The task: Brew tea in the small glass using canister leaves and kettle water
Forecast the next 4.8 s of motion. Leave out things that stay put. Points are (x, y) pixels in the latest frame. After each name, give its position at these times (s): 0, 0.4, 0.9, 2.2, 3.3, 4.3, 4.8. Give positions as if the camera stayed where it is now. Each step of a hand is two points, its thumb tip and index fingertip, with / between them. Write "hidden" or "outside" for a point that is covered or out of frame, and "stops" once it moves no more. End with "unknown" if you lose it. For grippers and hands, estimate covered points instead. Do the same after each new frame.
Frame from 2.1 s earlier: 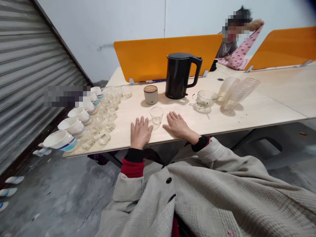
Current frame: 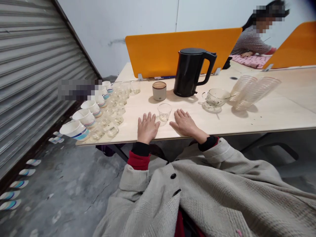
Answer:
long gold spoon: (221, 99) (221, 99) (221, 99) (221, 99) (221, 99) (225, 94) (225, 92)
right hand: (171, 123)/(175, 113) (171, 122)/(175, 113) (171, 123)/(175, 113) (171, 122)/(175, 113) (185, 113)/(187, 103) (237, 95)/(233, 94) (242, 94)/(239, 94)

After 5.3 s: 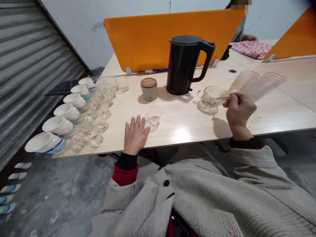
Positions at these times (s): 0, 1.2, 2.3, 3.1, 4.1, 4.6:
clear plastic cup: (154, 117) (155, 114) (124, 94) hidden (121, 90) (121, 90)
left hand: (148, 127)/(144, 118) (150, 132)/(145, 123) (152, 133)/(146, 125) (151, 133)/(146, 125) (148, 131)/(143, 123) (148, 130)/(143, 124)
right hand: (232, 95)/(228, 96) (151, 118)/(156, 108) (122, 98)/(127, 93) unknown

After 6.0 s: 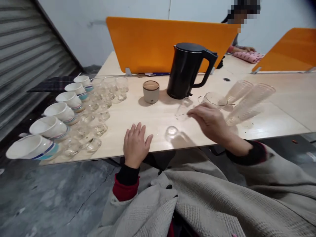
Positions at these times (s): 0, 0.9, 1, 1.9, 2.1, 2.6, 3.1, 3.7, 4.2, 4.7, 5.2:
clear plastic cup: (184, 110) (153, 113) stops
gray ceramic tea canister: (151, 94) (151, 94) (151, 94) (161, 91) (175, 98) (158, 134) stops
round wooden lid: (151, 85) (151, 85) (151, 85) (162, 80) (181, 88) (160, 129) (160, 127) (187, 121) stops
left hand: (150, 135)/(145, 126) (151, 136)/(146, 126) (151, 135)/(146, 127) (151, 136)/(146, 127) (152, 136)/(146, 126) (163, 143)/(151, 123) (166, 142)/(153, 122) (164, 141)/(149, 122) stops
right hand: (192, 112)/(186, 116) (157, 110)/(151, 102) (159, 98)/(156, 88) (157, 87)/(163, 72) (171, 96)/(178, 76) (154, 141)/(157, 116) (153, 131)/(155, 116) (184, 123)/(189, 114) (221, 106)/(226, 103) (225, 102)/(220, 101) (225, 100)/(220, 100)

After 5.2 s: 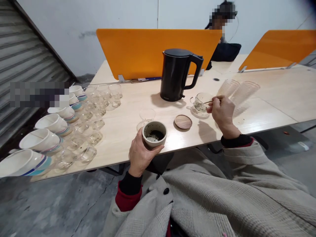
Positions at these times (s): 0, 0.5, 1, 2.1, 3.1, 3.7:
long gold spoon: (209, 102) (217, 96) (169, 106) (157, 112) (157, 108) hidden
right hand: (215, 99)/(211, 100) (230, 96)/(229, 95) (182, 105)/(179, 106) (168, 107)/(167, 109) (169, 106)/(166, 107) unknown

